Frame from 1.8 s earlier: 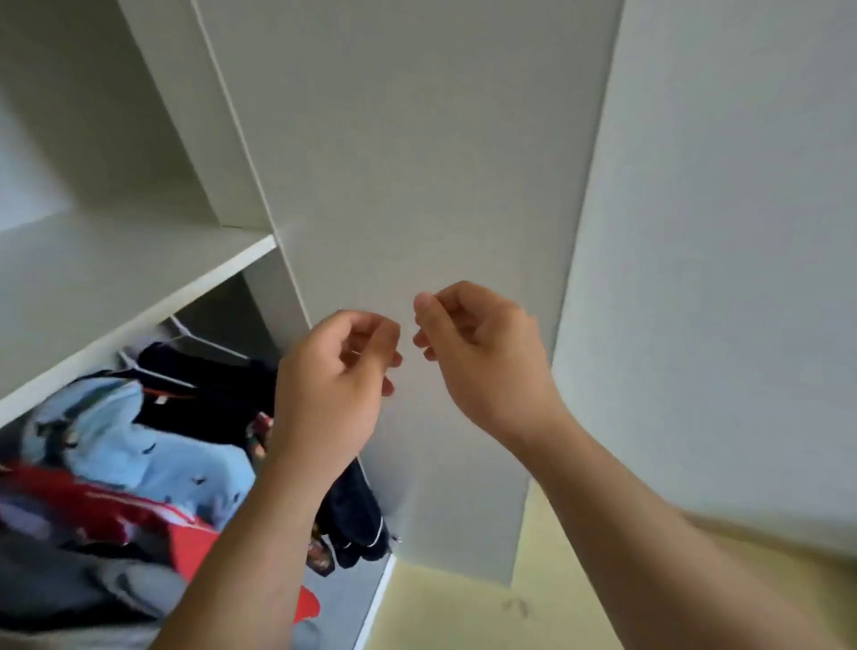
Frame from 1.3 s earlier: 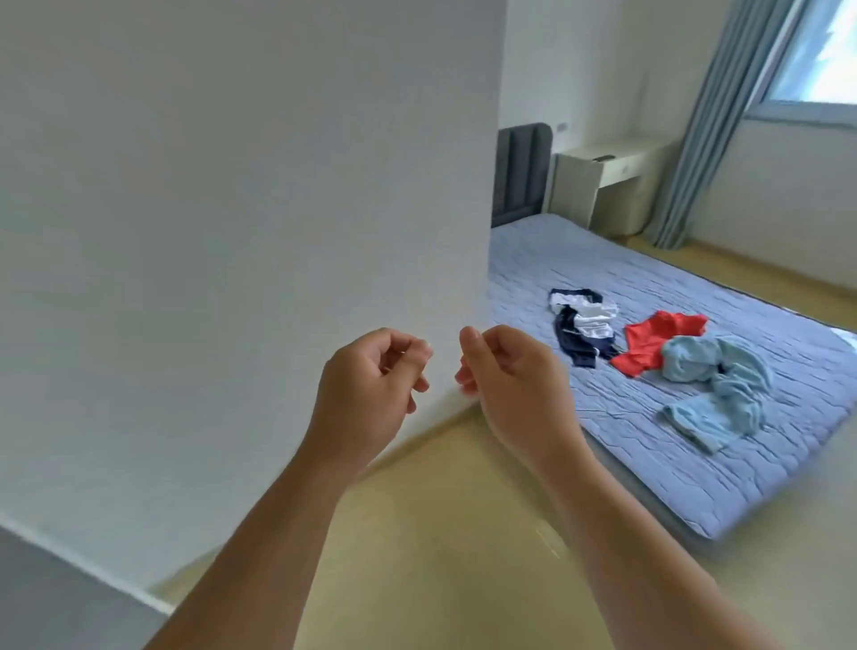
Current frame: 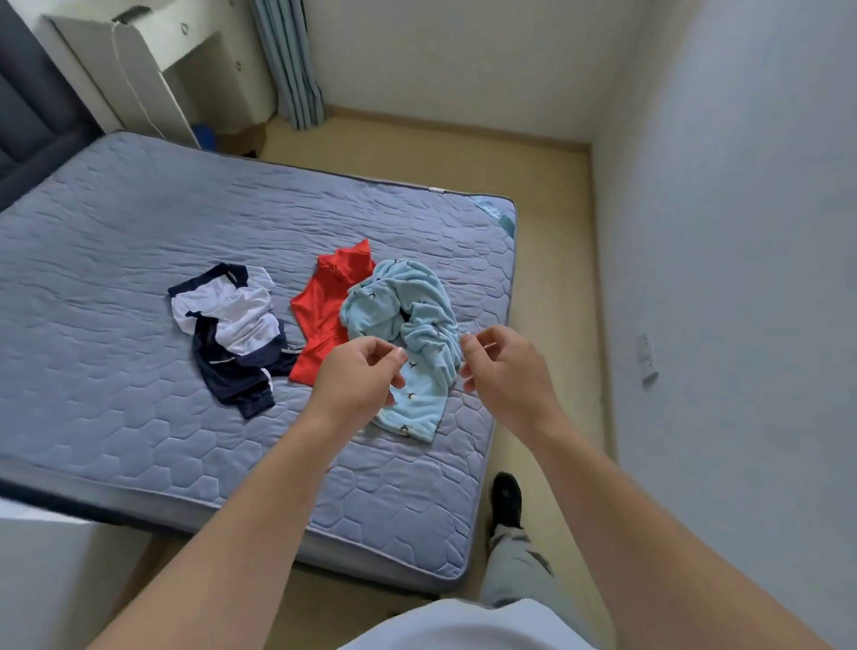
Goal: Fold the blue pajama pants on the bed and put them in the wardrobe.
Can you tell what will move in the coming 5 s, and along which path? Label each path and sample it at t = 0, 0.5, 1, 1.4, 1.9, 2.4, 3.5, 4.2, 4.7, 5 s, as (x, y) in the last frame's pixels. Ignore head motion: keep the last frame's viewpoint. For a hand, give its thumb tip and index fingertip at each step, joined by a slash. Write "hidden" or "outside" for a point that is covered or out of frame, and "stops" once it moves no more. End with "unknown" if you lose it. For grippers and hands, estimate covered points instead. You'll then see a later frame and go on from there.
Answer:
light blue patterned pajama pants: (415, 328) (415, 328) (415, 328) (415, 328) (410, 313) (405, 307) (422, 212) (422, 264) (455, 257) (462, 275)
left hand: (400, 351)/(401, 362) (447, 258)/(450, 263) (436, 306)/(441, 306) (432, 343)/(436, 342) (419, 332)/(422, 332) (392, 293)/(402, 301) (454, 119)/(459, 113) (394, 169)/(397, 177) (419, 175)/(395, 163) (491, 200)/(465, 185)
right hand: (462, 334)/(464, 354) (471, 226)/(473, 238) (473, 297)/(474, 302) (446, 334)/(441, 335) (433, 315)/(437, 321) (436, 301)/(423, 298) (495, 224)/(499, 187) (493, 103)/(492, 127) (480, 88)/(475, 114) (463, 112)/(467, 131)

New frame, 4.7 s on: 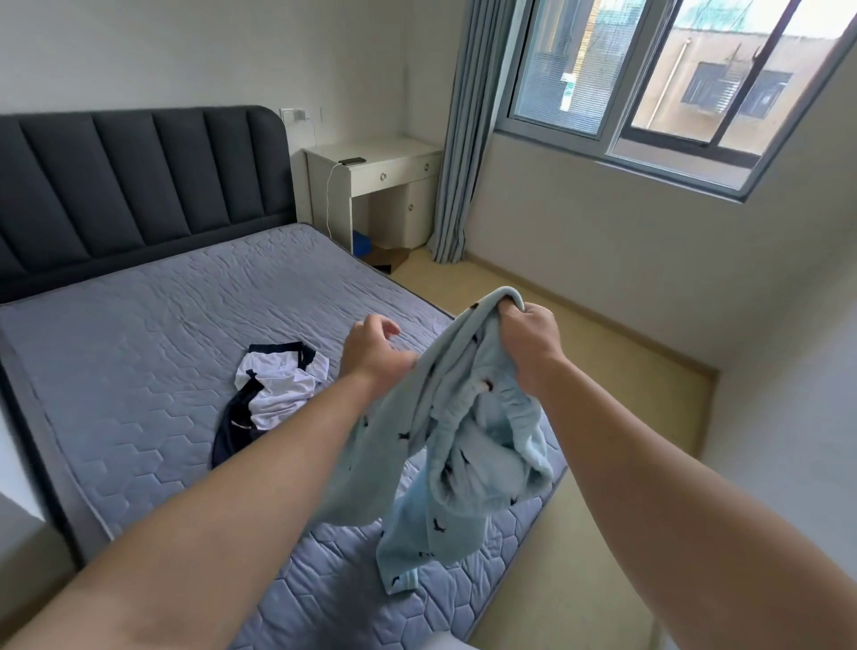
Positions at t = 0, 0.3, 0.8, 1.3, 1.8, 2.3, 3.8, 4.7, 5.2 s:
light blue patterned pajama pants: (449, 442) (445, 465) (421, 448) (442, 452) (450, 440) (482, 374) (495, 328) (513, 316) (510, 326)
left hand: (412, 355)/(398, 335) (472, 410)/(459, 382) (455, 289)/(466, 279) (444, 273)/(455, 270) (386, 257)/(394, 251) (381, 209)/(402, 213) (397, 137)/(420, 127) (416, 107)/(429, 124) (383, 110)/(411, 129)
right hand: (501, 302)/(490, 323) (475, 317)/(471, 335) (438, 388)/(456, 351) (499, 389)/(495, 360) (563, 388)/(552, 395) (634, 248)/(634, 257) (696, 184)/(683, 193) (729, 166)/(722, 164) (718, 192)/(701, 183)

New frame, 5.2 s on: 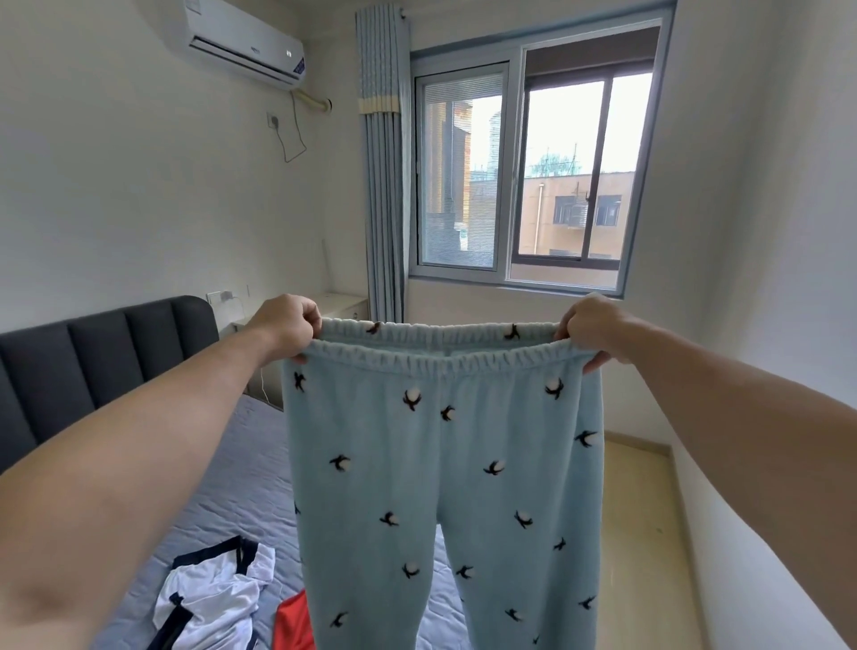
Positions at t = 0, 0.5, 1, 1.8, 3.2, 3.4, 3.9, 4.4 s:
light blue patterned pajama pants: (446, 489) (439, 495) (450, 493) (456, 513) (450, 518) (447, 512) (503, 464) (533, 387)
left hand: (288, 329)/(315, 339) (349, 358)/(320, 339) (346, 369)/(357, 369) (371, 359)/(362, 357) (411, 362)/(441, 351) (406, 353)/(421, 328) (463, 344)/(471, 333) (490, 295)/(493, 278)
right hand: (573, 341)/(558, 338) (525, 368)/(554, 364) (560, 381)/(577, 351) (538, 370)/(553, 369) (506, 414)/(530, 397) (483, 379)/(524, 370) (541, 358)/(560, 342) (562, 291)/(562, 280)

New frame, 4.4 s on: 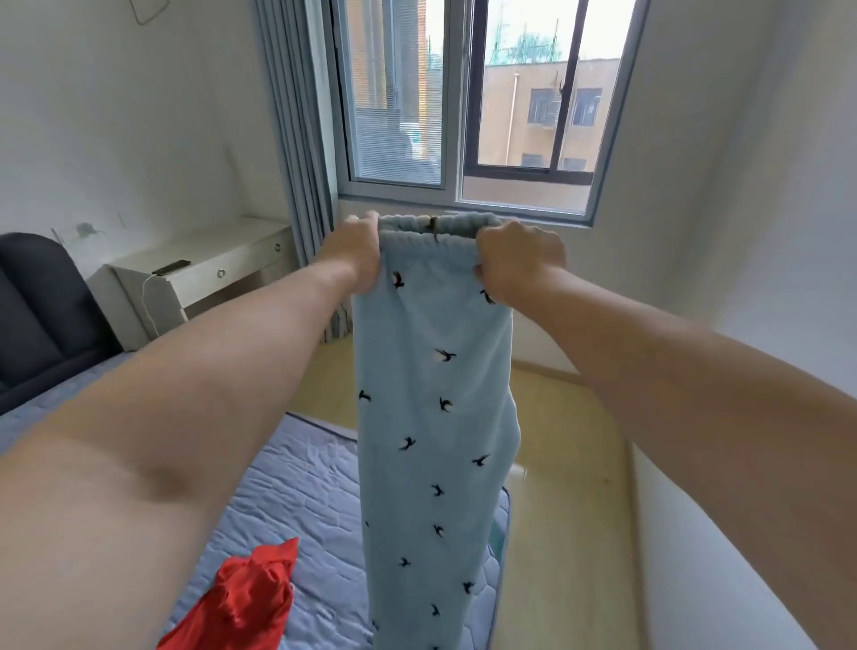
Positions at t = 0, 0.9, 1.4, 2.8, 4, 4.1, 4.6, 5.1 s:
light blue patterned pajama pants: (433, 436) (348, 530) outside outside outside outside outside outside
left hand: (367, 270)/(373, 238) (280, 513)/(288, 480) outside outside (343, 644)/(349, 631) (347, 645)/(355, 632) outside/(377, 615) (367, 636)/(381, 611)
right hand: (488, 265)/(489, 244) (370, 521)/(383, 500) outside outside outside outside outside/(411, 643) outside/(408, 649)

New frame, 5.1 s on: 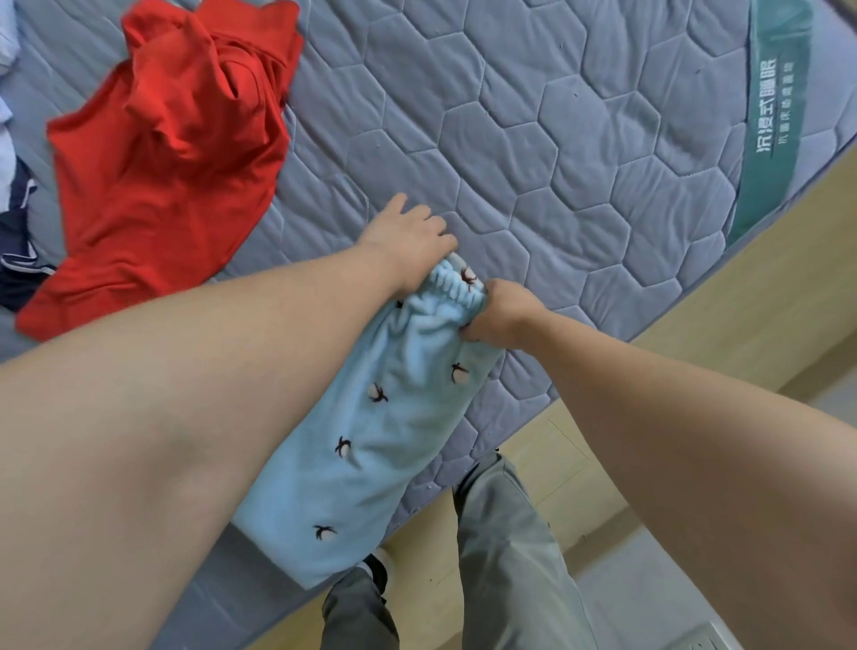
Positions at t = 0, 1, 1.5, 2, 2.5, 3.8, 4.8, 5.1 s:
light blue patterned pajama pants: (362, 422) (319, 479) (210, 521) (237, 494) (237, 501) hidden hidden hidden
left hand: (413, 268)/(451, 235) (391, 401)/(324, 338) (187, 475)/(177, 472) (177, 488)/(238, 483) (216, 477)/(228, 473) unknown
right hand: (467, 332)/(479, 312) (313, 379)/(353, 348) (201, 508)/(216, 477) (203, 535)/(206, 499) (263, 538)/(279, 569) unknown

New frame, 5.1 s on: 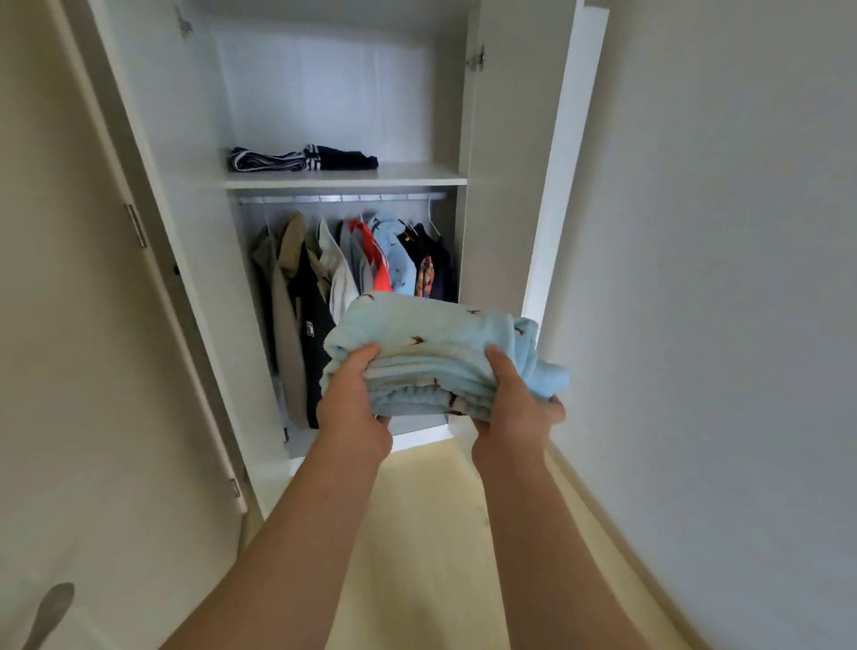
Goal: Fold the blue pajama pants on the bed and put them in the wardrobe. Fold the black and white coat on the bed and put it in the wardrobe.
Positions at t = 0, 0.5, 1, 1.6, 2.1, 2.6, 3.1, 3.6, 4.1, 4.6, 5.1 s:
light blue patterned pajama pants: (435, 355) (422, 196) (400, 136) (404, 111) (406, 142) (409, 134) (404, 126) hidden hidden hidden hidden
left hand: (387, 342)/(378, 350) (389, 196)/(380, 206) (371, 130)/(371, 140) (388, 111)/(391, 113) (396, 147)/(383, 135) (402, 144)/(398, 140) (438, 162)/(440, 167) (549, 209)/(549, 218) (820, 533)/(785, 546) outside outside
right hand: (487, 343)/(532, 378) (452, 193)/(476, 216) (424, 129)/(449, 146) (424, 106)/(442, 118) (428, 145)/(444, 153) (432, 138)/(431, 146) (461, 159)/(450, 175) (577, 213)/(554, 233) outside/(772, 599) outside unknown

